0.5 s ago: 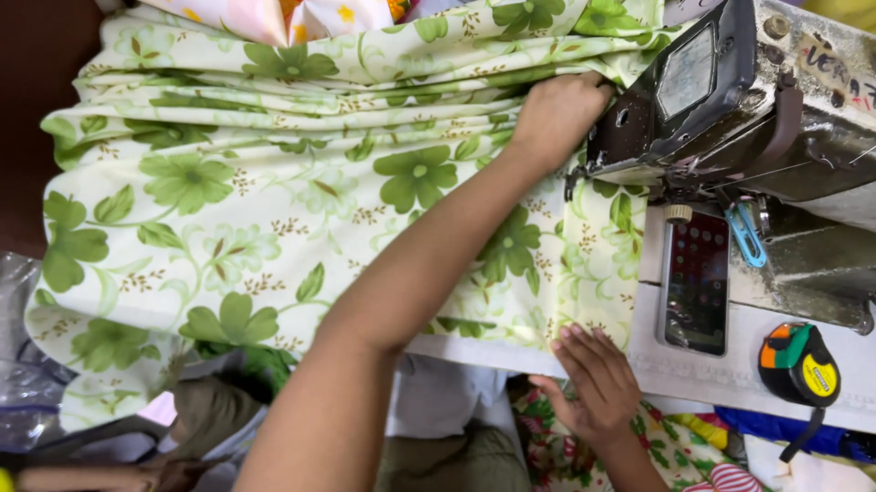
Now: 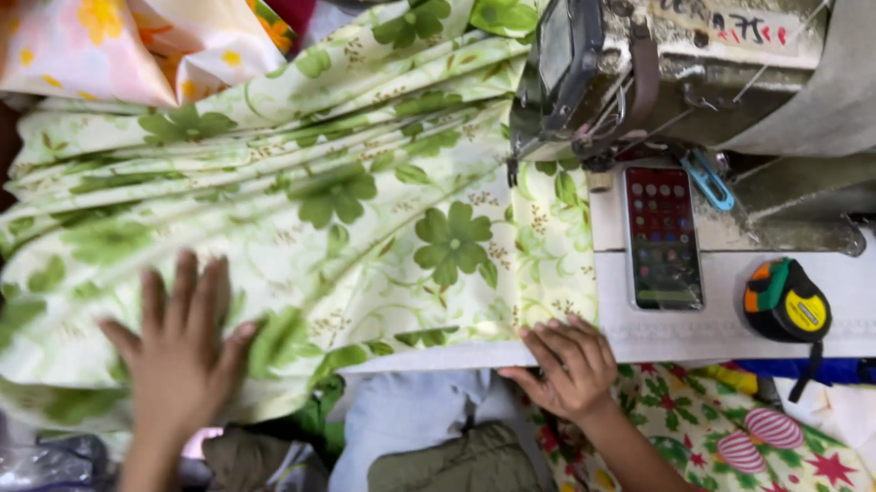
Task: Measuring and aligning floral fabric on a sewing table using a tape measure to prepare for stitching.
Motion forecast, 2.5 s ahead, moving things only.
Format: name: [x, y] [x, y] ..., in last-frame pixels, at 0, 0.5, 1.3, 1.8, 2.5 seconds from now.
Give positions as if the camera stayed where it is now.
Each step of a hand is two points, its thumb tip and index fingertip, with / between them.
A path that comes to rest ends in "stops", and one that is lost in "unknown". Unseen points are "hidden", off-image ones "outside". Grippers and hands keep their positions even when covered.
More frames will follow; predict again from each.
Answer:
left hand: [255, 324]/[216, 253] [482, 350]/[514, 311] [548, 371]/[544, 333] [521, 348]/[543, 331] [528, 346]/[545, 334]
right hand: [500, 372]/[525, 332] [523, 374]/[534, 348] [731, 229]/[713, 195] [747, 220]/[746, 222] [777, 232]/[736, 213]

